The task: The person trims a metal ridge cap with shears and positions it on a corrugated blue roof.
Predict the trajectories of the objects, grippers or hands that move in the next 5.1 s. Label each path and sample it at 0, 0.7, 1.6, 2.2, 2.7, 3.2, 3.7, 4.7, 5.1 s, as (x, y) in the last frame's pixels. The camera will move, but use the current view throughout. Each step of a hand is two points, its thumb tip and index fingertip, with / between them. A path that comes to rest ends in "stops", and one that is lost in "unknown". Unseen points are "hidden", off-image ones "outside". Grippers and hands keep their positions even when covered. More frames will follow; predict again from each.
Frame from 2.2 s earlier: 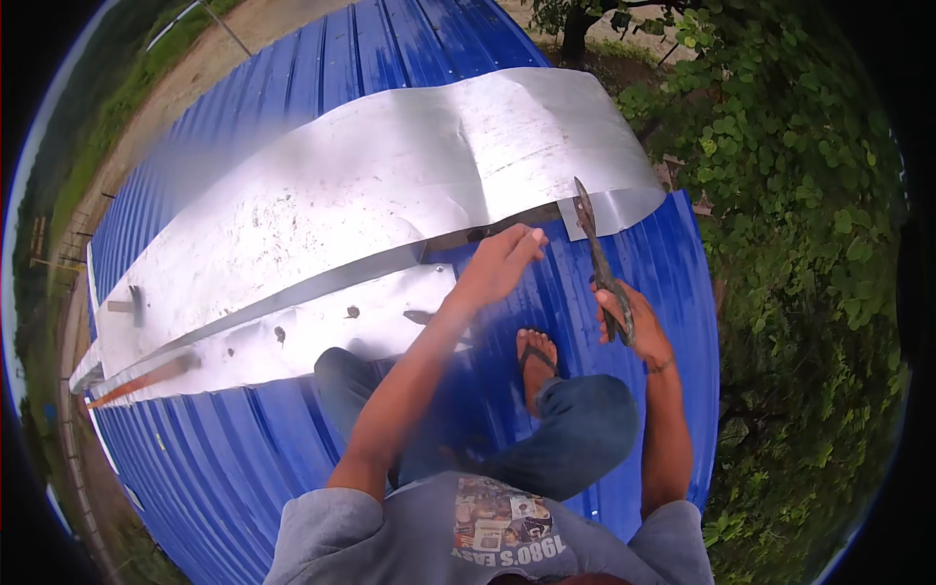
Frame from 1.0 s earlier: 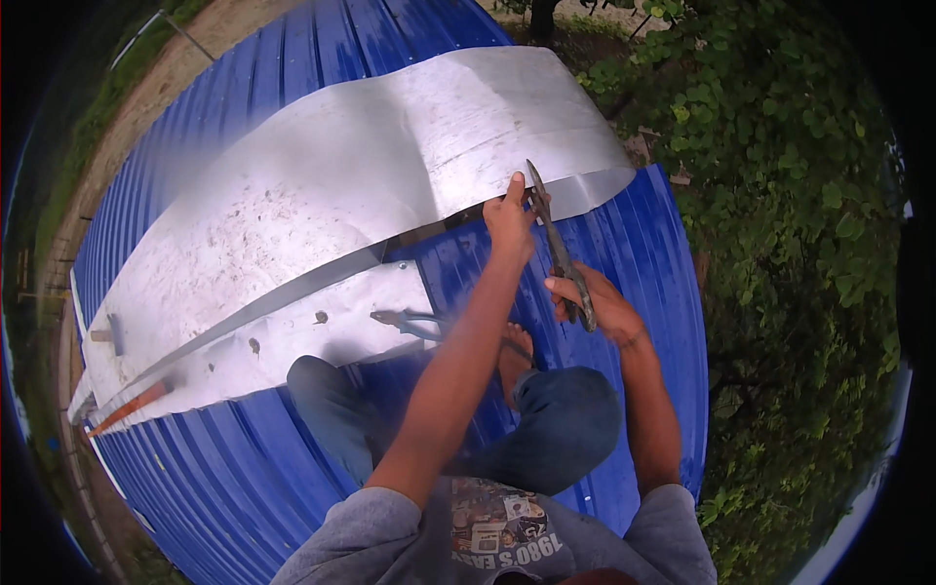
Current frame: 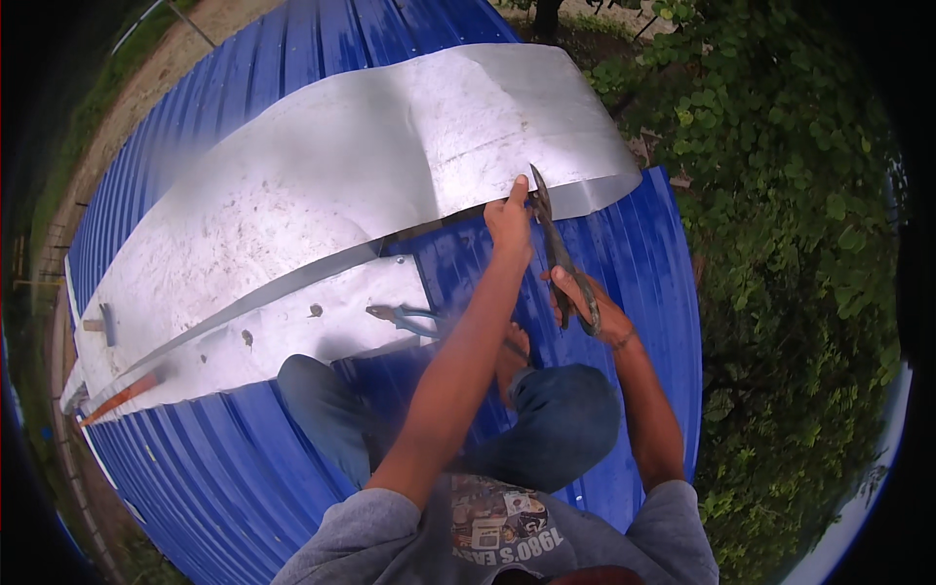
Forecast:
large dark metal shears: (557, 249) (560, 245) (582, 245) (541, 240) (544, 235) (545, 229) (541, 219) (568, 248) (599, 216)
left hand: (523, 171)/(527, 183) (520, 175)/(521, 184) (513, 191)/(516, 201) (511, 179)/(521, 198) (496, 181)/(497, 201) (499, 177)/(501, 194) (497, 184)/(509, 203) (496, 182)/(515, 197) (489, 197)/(504, 216)
right hand: (554, 267)/(550, 280) (572, 275)/(554, 274) (627, 256)/(583, 278) (531, 260)/(532, 264) (536, 249)/(541, 268) (536, 240)/(536, 263) (529, 233)/(539, 256) (581, 266)/(567, 278) (625, 231)/(600, 250)

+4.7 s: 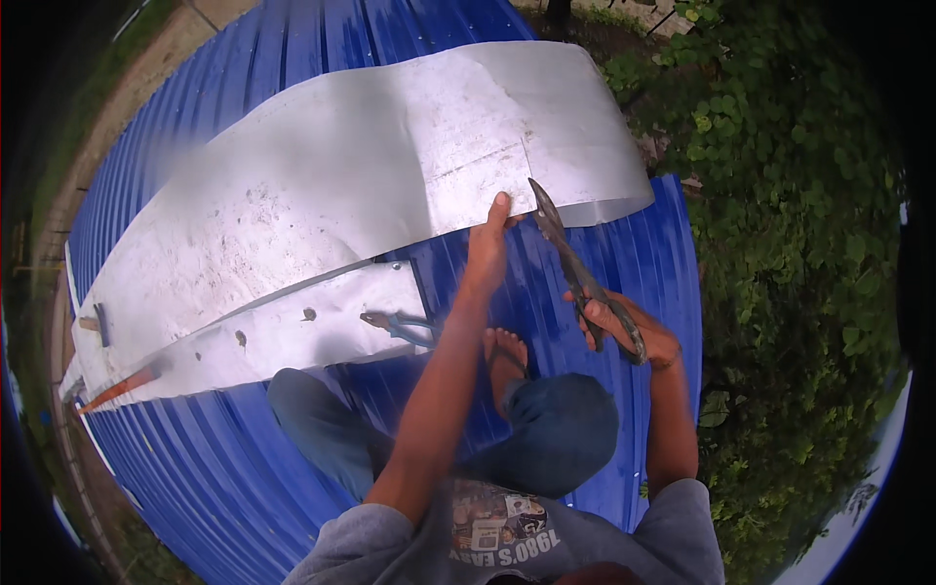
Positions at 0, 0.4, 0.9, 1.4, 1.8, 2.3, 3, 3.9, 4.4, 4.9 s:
large dark metal shears: (576, 269) (612, 237) (587, 215) (543, 231) (547, 223) (541, 227) (540, 231) (545, 235) (557, 222) (554, 206)
left hand: (502, 191)/(522, 206) (494, 206)/(508, 224) (490, 219)/(502, 229) (495, 219)/(509, 225) (489, 215)/(510, 223) (485, 215)/(502, 223) (493, 215)/(508, 238) (500, 211)/(518, 233) stops
right hand: (590, 294)/(572, 298) (640, 261)/(609, 271) (609, 181)/(604, 261) (558, 232)/(543, 265) (577, 224)/(536, 261) (545, 251)/(539, 264) (529, 246)/(538, 272) (533, 255)/(541, 269) (584, 223)/(549, 263) (581, 206)/(551, 246)

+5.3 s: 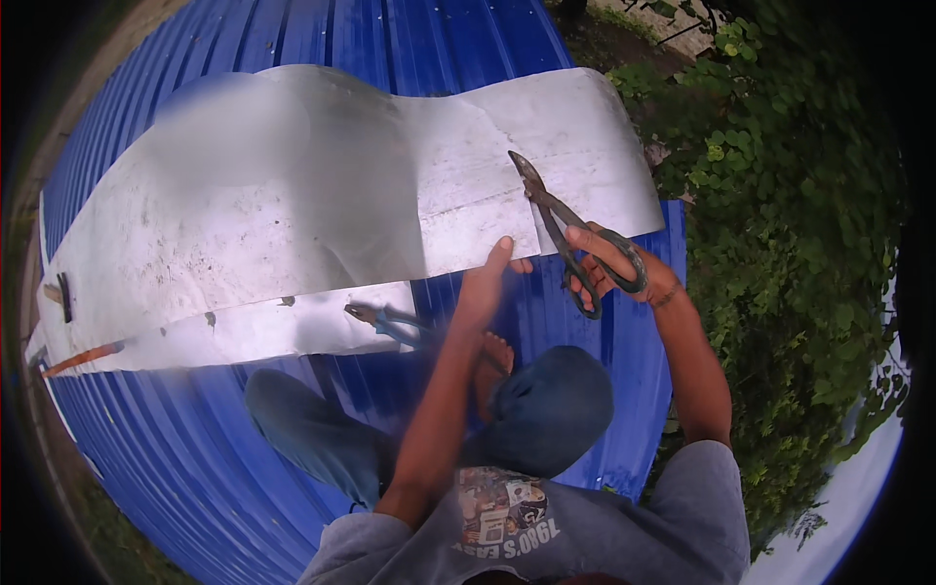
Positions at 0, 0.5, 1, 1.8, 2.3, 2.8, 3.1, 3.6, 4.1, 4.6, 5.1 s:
large dark metal shears: (566, 228) (566, 229) (558, 243) (590, 293) (635, 313) (628, 259) (618, 235) (590, 208) (567, 215) (546, 224) (555, 232)
right hand: (571, 225)/(574, 253) (578, 257)/(563, 250) (546, 267)/(546, 275) (619, 288)/(585, 317) (679, 349)/(635, 347) (676, 304)/(623, 301) (657, 238)/(614, 272) (625, 174)/(590, 247) (597, 230)/(555, 248) (542, 246)/(540, 257) (561, 234)/(541, 254)

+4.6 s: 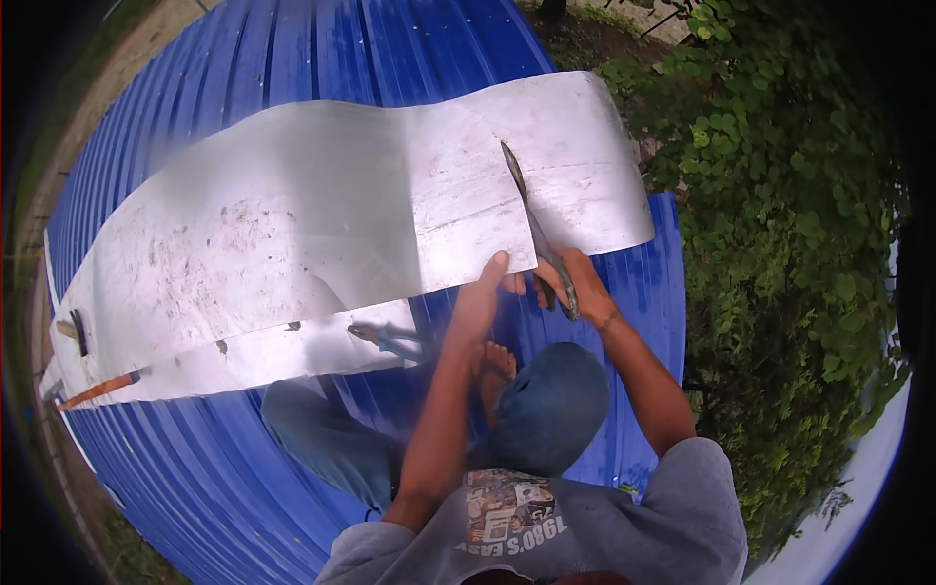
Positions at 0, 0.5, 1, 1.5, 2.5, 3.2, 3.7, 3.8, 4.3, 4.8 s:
large dark metal shears: (537, 231) (543, 238) (547, 208) (535, 219) (535, 172) (530, 158) (530, 146) (540, 168) (581, 333) (560, 399)
long silver metal ridge cap sheet: (297, 209) (298, 212) (294, 210) (294, 217) (294, 219) (293, 218) (293, 216) (294, 214) (306, 210) (269, 211)
small silver sheet metal offcut: hidden hidden hidden hidden hidden hidden (594, 153) (593, 132) (534, 62) (534, 62)
left hand: (507, 249)/(519, 272) (510, 248)/(524, 268) (506, 255)/(526, 259) (511, 256)/(523, 271) (513, 258)/(525, 278) (515, 258)/(522, 293) (518, 258)/(522, 292) (518, 256)/(523, 293) (503, 233)/(513, 270) (514, 221)/(530, 254)
right hand: (534, 253)/(534, 264) (552, 240)/(535, 261) (561, 236)/(531, 252) (546, 226)/(526, 237) (538, 190)/(529, 201) (536, 187)/(526, 180) (543, 178)/(528, 177) (545, 174)/(530, 177) (564, 356)/(575, 359) (585, 341)/(596, 337)

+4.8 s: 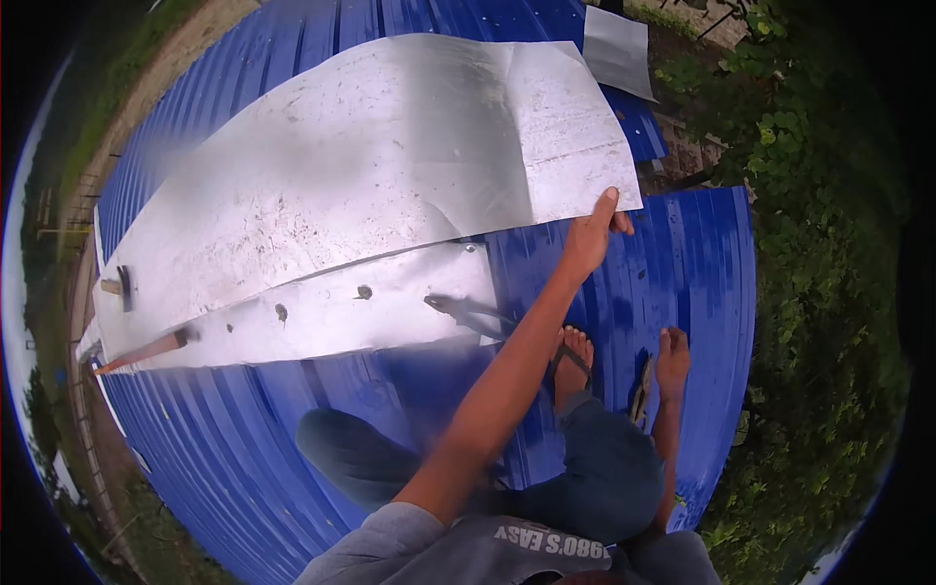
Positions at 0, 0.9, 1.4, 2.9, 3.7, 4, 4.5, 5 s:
long silver metal ridge cap sheet: (358, 158) (315, 173) (288, 191) (266, 199) (265, 201) (269, 202) (280, 184) (309, 171)
left hand: (613, 183)/(625, 221) (381, 112)/(381, 72) (366, 126)/(368, 87) (355, 136)/(343, 99) (335, 142)/(320, 105) (338, 140)/(326, 105) (344, 138)/(348, 102) (406, 159)/(388, 108)
right hand: (664, 328)/(672, 326) (576, 145)/(575, 150) (462, 138)/(477, 137) (322, 128)/(344, 80) (357, 145)/(356, 100) (366, 149)/(365, 102) (469, 146)/(486, 123) (543, 127)/(575, 123)

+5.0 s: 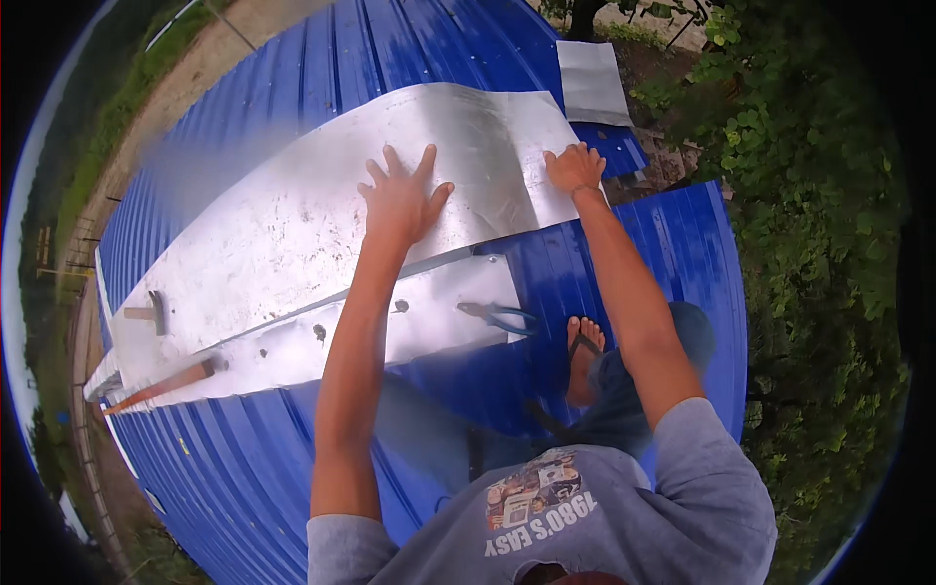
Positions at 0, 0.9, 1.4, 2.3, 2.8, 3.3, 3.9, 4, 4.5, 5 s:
long silver metal ridge cap sheet: (358, 197) (346, 216) (356, 201) (346, 225) (341, 227) (350, 231) (348, 221) (359, 209) (391, 188) (345, 213)
left hand: (449, 185)/(431, 145) (450, 200)/(436, 154) (449, 197)/(440, 149) (462, 180)/(416, 144) (449, 186)/(396, 143) (454, 186)/(402, 140) (459, 188)/(401, 143) (456, 186)/(400, 139) (463, 170)/(394, 134) (468, 173)/(407, 134)
right hand: (547, 155)/(571, 148) (466, 209)/(467, 205) (480, 201)/(513, 190) (486, 206)/(494, 212) (485, 218)/(501, 219) (460, 227)/(477, 228) (467, 222)/(476, 227) (486, 205)/(494, 208) (578, 281)/(587, 274) (527, 322)/(525, 299)

